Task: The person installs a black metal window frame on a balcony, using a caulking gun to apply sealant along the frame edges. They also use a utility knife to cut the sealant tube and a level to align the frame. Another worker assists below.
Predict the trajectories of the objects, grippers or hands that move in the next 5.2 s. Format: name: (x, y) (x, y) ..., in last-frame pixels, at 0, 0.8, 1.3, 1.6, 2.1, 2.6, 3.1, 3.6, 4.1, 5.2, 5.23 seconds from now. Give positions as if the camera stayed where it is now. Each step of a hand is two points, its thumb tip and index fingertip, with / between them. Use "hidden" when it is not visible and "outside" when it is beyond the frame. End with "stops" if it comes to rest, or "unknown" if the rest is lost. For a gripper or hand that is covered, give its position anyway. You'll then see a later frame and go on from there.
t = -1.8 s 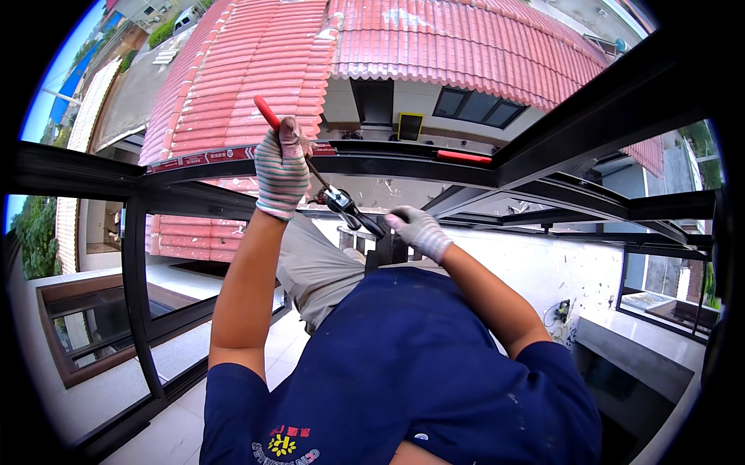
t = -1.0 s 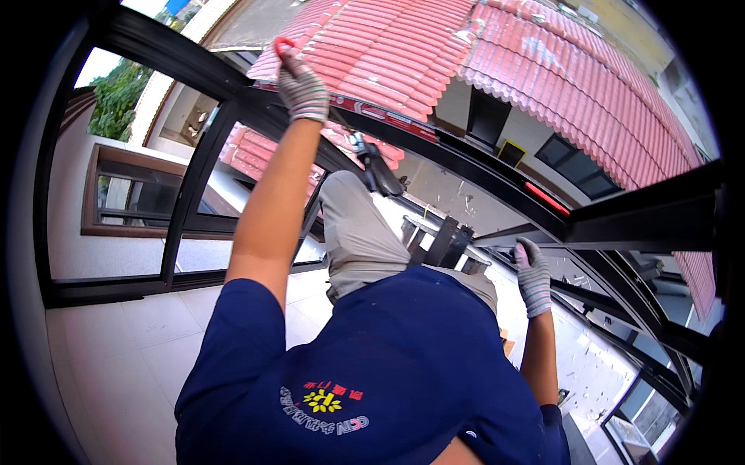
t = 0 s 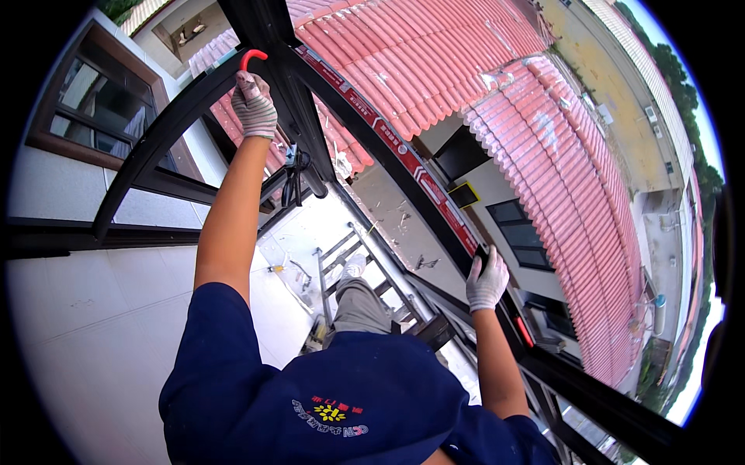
caulking gun with red hooked rod: (292, 159) (288, 121) (281, 126) (283, 120) (288, 119) (293, 111) (306, 115) (304, 112) stops
left hand: (240, 70)/(258, 88) (273, 49)/(278, 57) (277, 44)/(281, 55) (281, 43)/(281, 56) (283, 48)/(274, 57) (277, 52)/(271, 56) (286, 52)/(280, 55) (289, 52)/(277, 65) (530, 316)/(559, 293) (251, 60)/(234, 47) (248, 59)/(232, 46)
right hand: (477, 259)/(494, 247) (479, 278)/(500, 262) (479, 278)/(501, 263) unknown

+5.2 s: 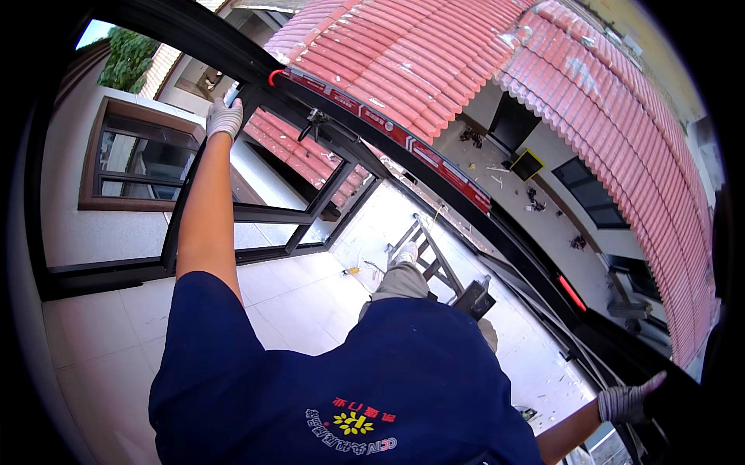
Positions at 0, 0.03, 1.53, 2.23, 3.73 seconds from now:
left hand: (240, 98)/(225, 93) (238, 98)/(223, 92) (372, 103)/(358, 102) stops
right hand: (661, 373)/(653, 406) (663, 372)/(653, 405) (670, 392)/(668, 416) (670, 390)/(667, 406) (674, 400)/(674, 400)

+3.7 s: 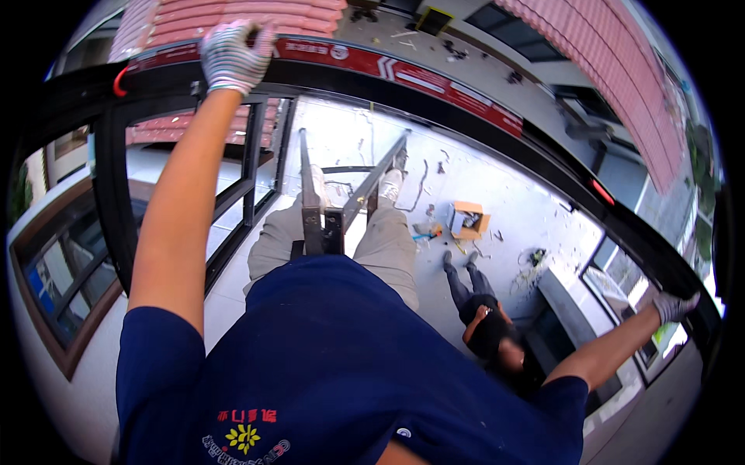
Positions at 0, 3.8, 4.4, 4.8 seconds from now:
left hand: (278, 24)/(259, 31) (340, 3)/(316, 8) (271, 32)/(253, 21) (133, 259)/(118, 264)
right hand: (694, 294)/(694, 290) (596, 175)/(613, 174) (436, 209)/(441, 171) (260, 94)/(221, 62)

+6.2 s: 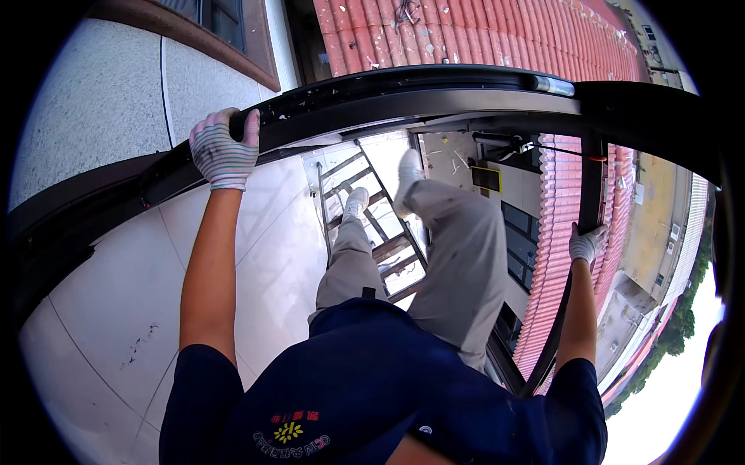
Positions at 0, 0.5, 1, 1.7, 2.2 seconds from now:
left hand: (258, 113)/(235, 113) (252, 112)/(233, 112) (242, 117)/(228, 117) (251, 130)/(232, 128) (259, 120)/(239, 119)
right hand: (575, 223)/(609, 223) (573, 224)/(607, 225) (522, 168)/(540, 169) (511, 132)/(501, 136) (521, 146)/(508, 140)

